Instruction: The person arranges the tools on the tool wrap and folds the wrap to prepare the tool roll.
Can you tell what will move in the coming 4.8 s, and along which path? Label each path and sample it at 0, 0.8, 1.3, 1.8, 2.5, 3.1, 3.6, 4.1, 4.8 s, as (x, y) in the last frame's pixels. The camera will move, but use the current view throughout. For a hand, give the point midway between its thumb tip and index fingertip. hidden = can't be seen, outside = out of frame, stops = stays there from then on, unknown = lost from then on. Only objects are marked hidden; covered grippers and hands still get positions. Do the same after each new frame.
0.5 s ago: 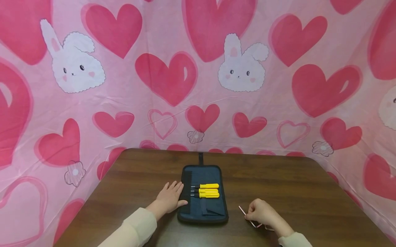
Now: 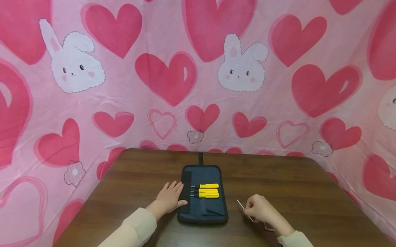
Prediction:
silver hex key: (246, 212) (236, 186) (221, 174) (208, 175) (199, 183) (198, 185) stops
right hand: (248, 215) (237, 190) (222, 178) (209, 178) (199, 186) (200, 187) (197, 186) stops

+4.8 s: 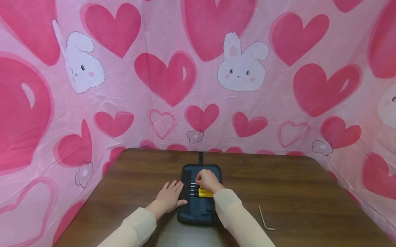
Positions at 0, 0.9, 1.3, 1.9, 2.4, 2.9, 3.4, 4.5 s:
right hand: (195, 186) (204, 182) (204, 181) (204, 180) (206, 178) (219, 177) (231, 184) (256, 205)

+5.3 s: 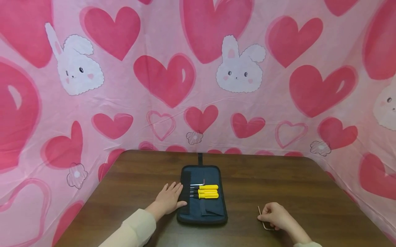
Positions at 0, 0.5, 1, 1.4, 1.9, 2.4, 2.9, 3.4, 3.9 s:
brass-colored hex key: (262, 220) (261, 214) (256, 199) (246, 183) (227, 169) (207, 167) (198, 173) (198, 179) (197, 182)
right hand: (263, 221) (264, 220) (257, 202) (247, 187) (227, 173) (207, 170) (198, 175) (198, 181) (198, 184)

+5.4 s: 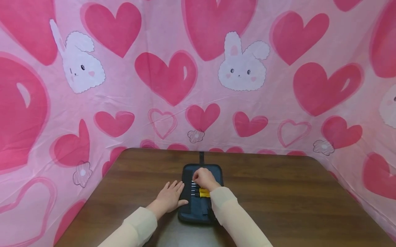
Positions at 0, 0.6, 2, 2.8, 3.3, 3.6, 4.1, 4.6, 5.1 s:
dark blue fabric tool wrap: (202, 194) (202, 194) (202, 194) (203, 189) (204, 187) stops
right hand: (193, 183) (196, 178) (223, 209) (224, 209) (227, 192) (225, 188) (223, 186) (222, 192) (224, 200)

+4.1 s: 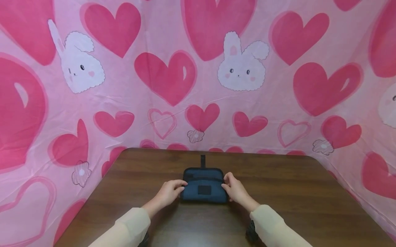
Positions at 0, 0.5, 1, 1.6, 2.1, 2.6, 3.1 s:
left hand: (186, 189) (182, 194) (186, 199) (185, 185) (185, 180) (186, 182) unknown
right hand: (222, 186) (222, 192) (223, 200) (225, 188) (223, 182) (221, 184) unknown

